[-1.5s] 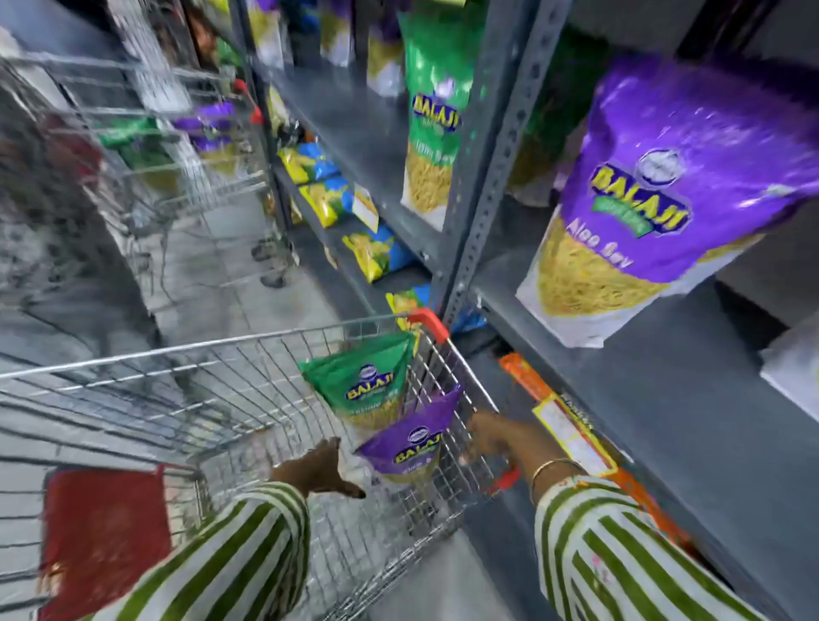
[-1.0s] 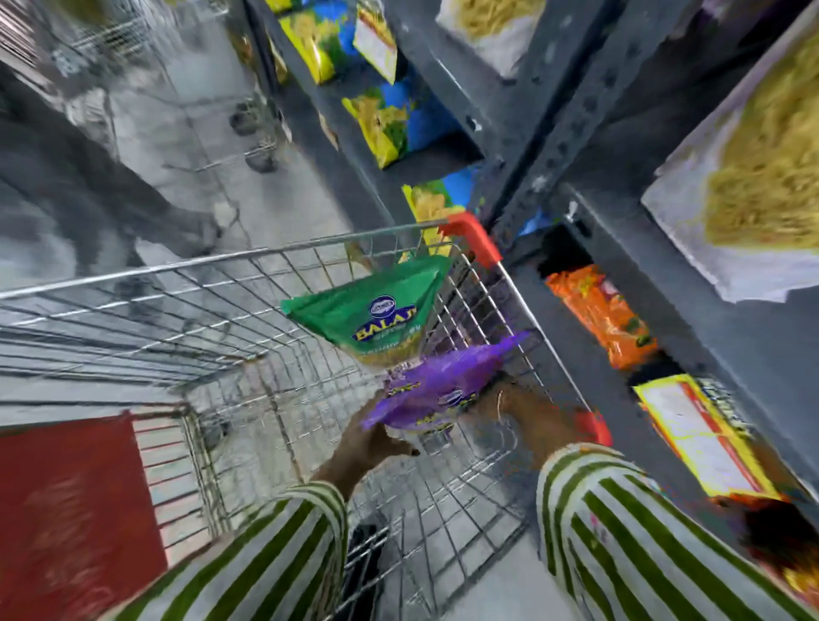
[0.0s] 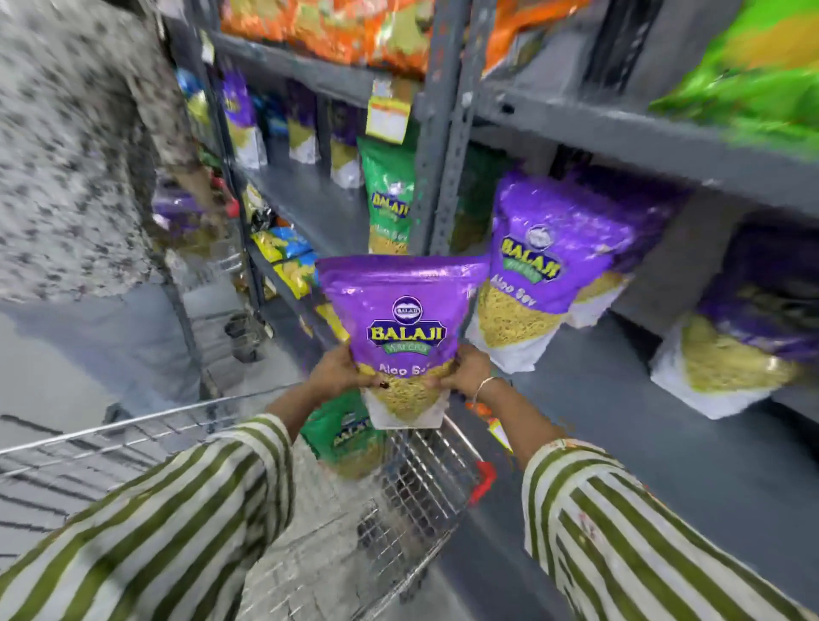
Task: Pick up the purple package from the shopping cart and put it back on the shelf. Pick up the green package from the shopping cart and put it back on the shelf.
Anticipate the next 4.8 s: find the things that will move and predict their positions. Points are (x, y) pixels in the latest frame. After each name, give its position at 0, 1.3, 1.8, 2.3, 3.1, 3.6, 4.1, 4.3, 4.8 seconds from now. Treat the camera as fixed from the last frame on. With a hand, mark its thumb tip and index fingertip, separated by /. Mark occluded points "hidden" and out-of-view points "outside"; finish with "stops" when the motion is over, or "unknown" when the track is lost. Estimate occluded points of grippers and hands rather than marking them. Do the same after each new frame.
purple Balaji Aloo Sev pouch: (404, 338) (742, 368) stops
green Balaji Ratlami Sev pouch: (346, 435) (346, 435) (346, 435) (348, 431) (379, 398) (575, 384) outside outside outside
left hand: (397, 379)/(382, 354) (671, 411)/(642, 357) (428, 402)/(405, 394) (334, 479)/(301, 461) (363, 445)/(356, 426) (546, 450)/(522, 392) outside outside outside
right hand: (427, 385)/(442, 353) (708, 427)/(727, 411) (486, 408)/(504, 411) (372, 464)/(385, 436) (394, 448)/(407, 427) (579, 453)/(594, 427) outside outside outside

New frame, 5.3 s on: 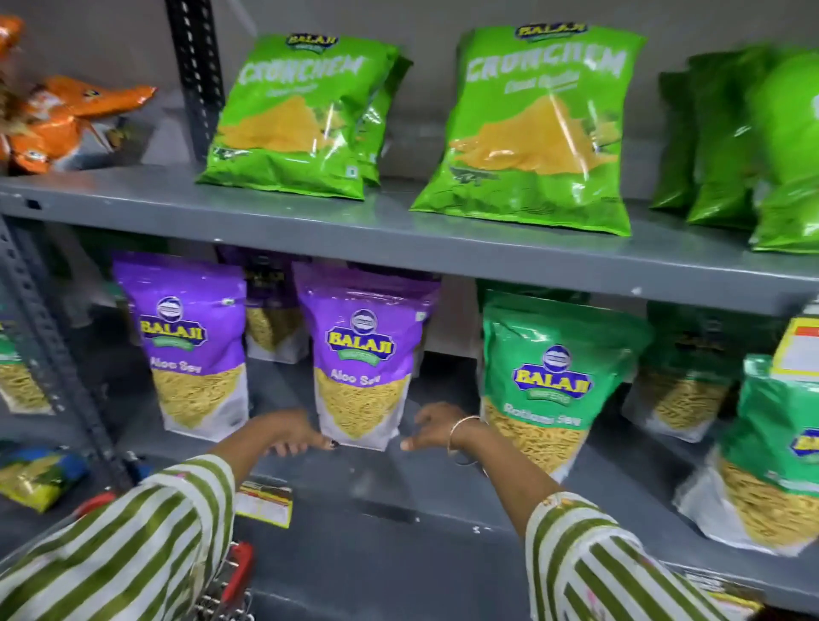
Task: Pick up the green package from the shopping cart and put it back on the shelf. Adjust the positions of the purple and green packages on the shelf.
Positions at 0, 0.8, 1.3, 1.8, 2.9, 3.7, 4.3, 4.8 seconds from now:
purple Balaji Aloo Sev pouch: (362, 355) (347, 369) stops
green Balaji Ratlami Sev pouch: (550, 387) (550, 387) (550, 387) (550, 387) (556, 402) stops
green Balaji Ratlami Sev pouch: (768, 461) (768, 461) (768, 461) (768, 461) (768, 461) (768, 461) (768, 461) (744, 448)
left hand: (336, 446)/(309, 456) (325, 430)/(315, 388) (313, 429)/(314, 401) (317, 430)/(312, 404) (525, 469)/(502, 429) (532, 468)/(510, 431) (640, 549)/(577, 521) (755, 515)/(704, 470)
right hand: (399, 449)/(418, 439) (353, 439)/(372, 396) (342, 431)/(369, 395) (339, 430)/(370, 394) (563, 470)/(571, 445) (567, 483)/(572, 459) (701, 517)/(708, 525) (805, 535)/(818, 503)

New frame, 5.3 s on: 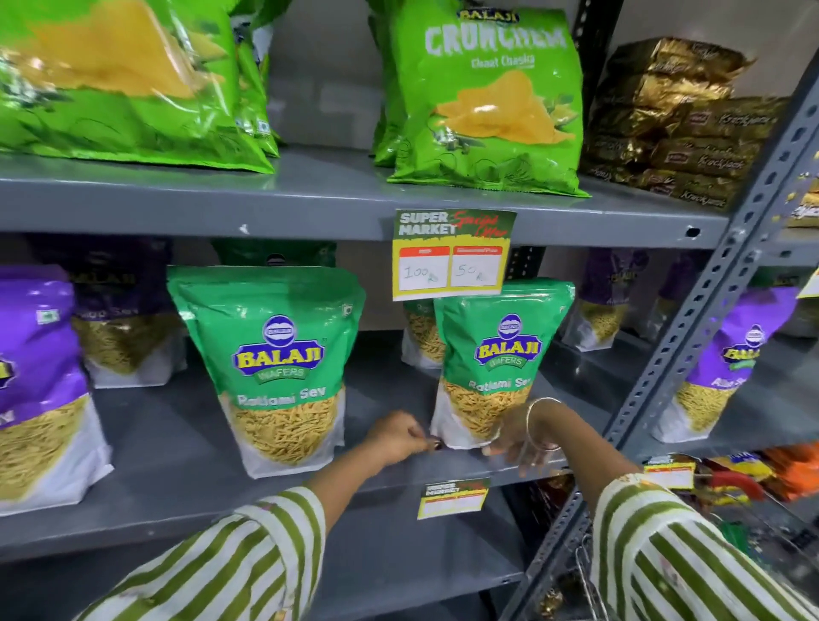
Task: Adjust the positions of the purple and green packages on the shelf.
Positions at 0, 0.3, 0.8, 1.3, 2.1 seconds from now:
left hand: (429, 443)/(415, 444) (289, 449)/(249, 409) (272, 443)/(215, 389) outside outside
right hand: (471, 451)/(482, 452) (317, 442)/(341, 402) (303, 448)/(319, 416) (40, 477)/(108, 433) outside

